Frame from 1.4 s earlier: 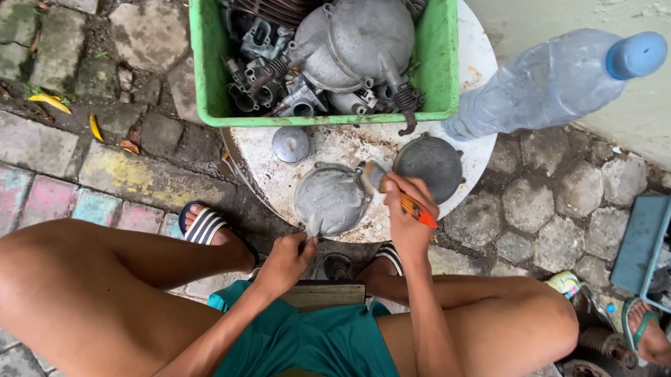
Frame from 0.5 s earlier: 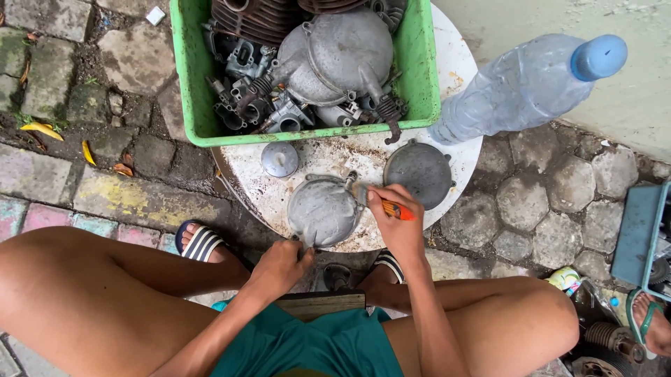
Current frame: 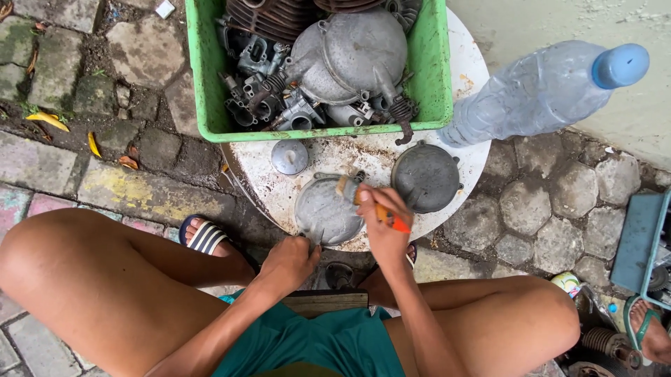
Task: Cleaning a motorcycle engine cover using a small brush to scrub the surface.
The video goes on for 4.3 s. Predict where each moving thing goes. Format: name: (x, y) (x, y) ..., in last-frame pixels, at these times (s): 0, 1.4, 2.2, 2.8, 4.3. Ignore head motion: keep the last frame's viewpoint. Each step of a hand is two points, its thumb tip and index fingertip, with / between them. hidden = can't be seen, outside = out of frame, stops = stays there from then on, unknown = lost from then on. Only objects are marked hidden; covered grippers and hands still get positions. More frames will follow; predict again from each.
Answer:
small orange-handled brush: (373, 207) (326, 224) (356, 209) (365, 225) (356, 204)
right hand: (366, 194)/(361, 191) (300, 211)/(303, 223) (343, 197)/(338, 202) (349, 215)/(346, 226) (339, 203)/(343, 191)

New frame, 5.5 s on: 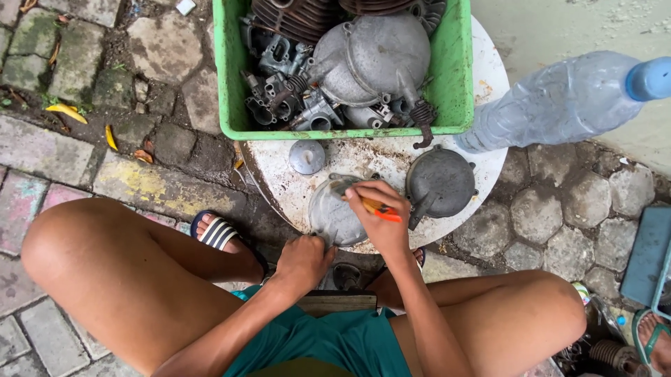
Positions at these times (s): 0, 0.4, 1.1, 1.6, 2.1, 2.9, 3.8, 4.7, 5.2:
small orange-handled brush: (369, 204) (361, 218) (357, 227) (373, 220) (383, 222) (381, 228) (382, 200) (392, 194) (393, 198)
right hand: (347, 192)/(347, 191) (334, 209)/(334, 205) (335, 216)/(330, 211) (347, 211)/(345, 210) (361, 208)/(362, 224) (356, 218)/(356, 225) (364, 183)/(364, 187) (375, 178)/(372, 191) (378, 179)/(376, 195)

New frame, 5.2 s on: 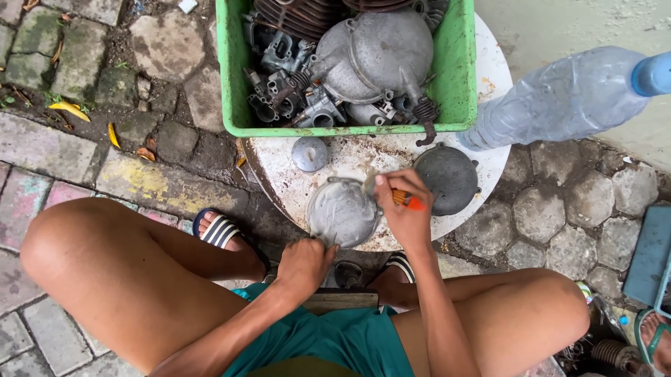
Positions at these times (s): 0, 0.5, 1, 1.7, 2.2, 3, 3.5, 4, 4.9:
light gray round metal engine cover: (342, 213) (346, 206) (350, 203) stops
small orange-handled brush: (395, 195) (404, 201) (400, 195) (379, 211) (363, 225) (350, 233) (341, 228) (369, 211) (374, 234)
left hand: (337, 248)/(318, 264) (342, 242)/(324, 256) (351, 240)/(332, 252) (352, 238)/(332, 254) (351, 242)/(331, 256) (342, 257)/(323, 262) (341, 253)/(327, 266) (340, 253)/(327, 265) (347, 250)/(330, 256)
right hand: (380, 176)/(378, 192) (393, 182)/(385, 201) (382, 179)/(382, 200) (360, 193)/(357, 209) (339, 211)/(348, 230) (323, 224)/(335, 236) (315, 221)/(319, 226) (342, 201)/(346, 213) (349, 223)/(352, 233)

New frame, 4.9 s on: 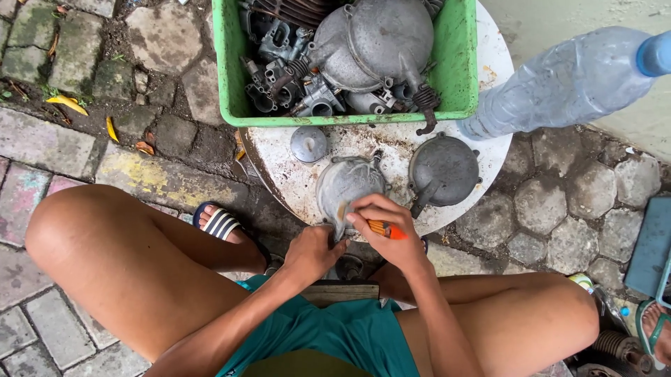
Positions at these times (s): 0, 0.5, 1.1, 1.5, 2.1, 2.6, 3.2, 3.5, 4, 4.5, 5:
light gray round metal engine cover: (350, 191) (355, 195) (380, 214) (372, 223) (351, 207) (352, 191) (353, 188) (361, 192) (361, 204) stops
small orange-handled brush: (374, 224) (405, 216) (463, 233) (477, 250) (456, 234) (408, 206) (376, 207) (371, 218) (392, 208) (393, 215) (373, 225)
left hand: (347, 242)/(331, 248) (348, 233)/(341, 254) (366, 231)/(366, 259) (342, 236)/(340, 260) (337, 227)/(330, 249) (334, 211)/(332, 237) (340, 211)/(340, 241) (346, 213)/(343, 244) (345, 222)/(339, 256) (353, 233)/(342, 262) (339, 230)/(345, 262)
right hand: (349, 213)/(352, 223) (383, 199)/(382, 215) (457, 209)/(439, 217) (473, 226)/(454, 230) (444, 218)/(437, 215) (391, 203)/(386, 191) (368, 198)/(357, 182) (365, 211)/(354, 196) (377, 199)/(374, 187) (377, 216)/(367, 204) (356, 225)/(348, 216)

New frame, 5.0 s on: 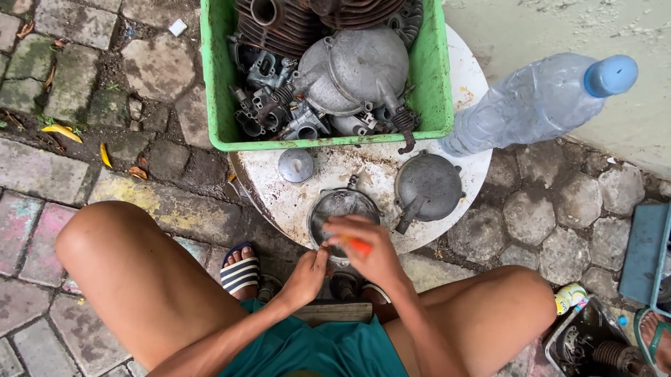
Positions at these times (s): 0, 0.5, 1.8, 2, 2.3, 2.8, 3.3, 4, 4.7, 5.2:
small orange-handled brush: (348, 241) (357, 230) (360, 228) (364, 229) (366, 227) (385, 221) (394, 224) (389, 236) (389, 234) (374, 231)
left hand: (319, 247)/(326, 279) (323, 242)/(329, 280) (326, 252)/(331, 286) (331, 253)/(329, 285) (337, 256)/(321, 275) (342, 255)/(316, 259) (344, 255)/(319, 255) (345, 251)/(321, 253) (343, 254)/(320, 255) (341, 253)/(320, 261)
right hand: (332, 242)/(323, 232) (337, 232)/(333, 222) (341, 229)/(336, 229) (344, 232)/(342, 232) (353, 237)/(352, 241) (372, 222)/(374, 224) (379, 223)/(376, 221) (377, 238)/(370, 235) (374, 227)/(369, 224) (363, 220)/(362, 216)

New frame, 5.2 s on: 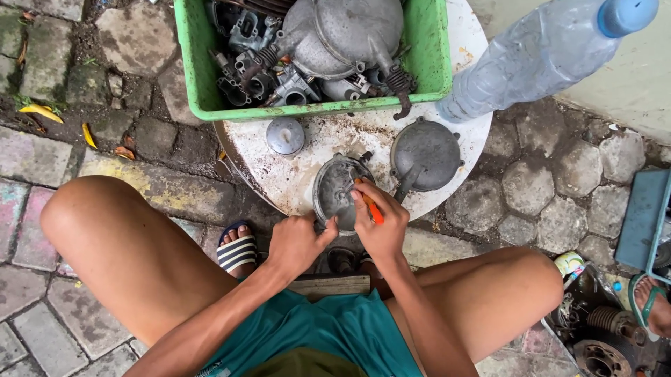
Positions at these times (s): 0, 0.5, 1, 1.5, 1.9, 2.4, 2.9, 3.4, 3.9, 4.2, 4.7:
small orange-handled brush: (368, 201) (366, 198) (378, 191) (374, 189) (368, 199) (385, 192) (363, 229) (370, 228) (369, 223) (380, 209) (388, 208)
left hand: (335, 225)/(315, 234) (333, 224)/(313, 234) (334, 225)/(313, 237) (334, 225)/(312, 234) (335, 224)/(312, 233) (339, 234)/(314, 232) (333, 231)/(311, 227) stops
right hand: (357, 190)/(356, 186) (348, 196)/(346, 198) (361, 185)/(358, 181) (357, 182)/(355, 180) (349, 202)/(347, 199) (360, 190)/(358, 189) (344, 230)/(343, 231) (354, 229)/(352, 225) (350, 224)/(347, 228) (363, 216)/(359, 217) (374, 209)/(371, 204)

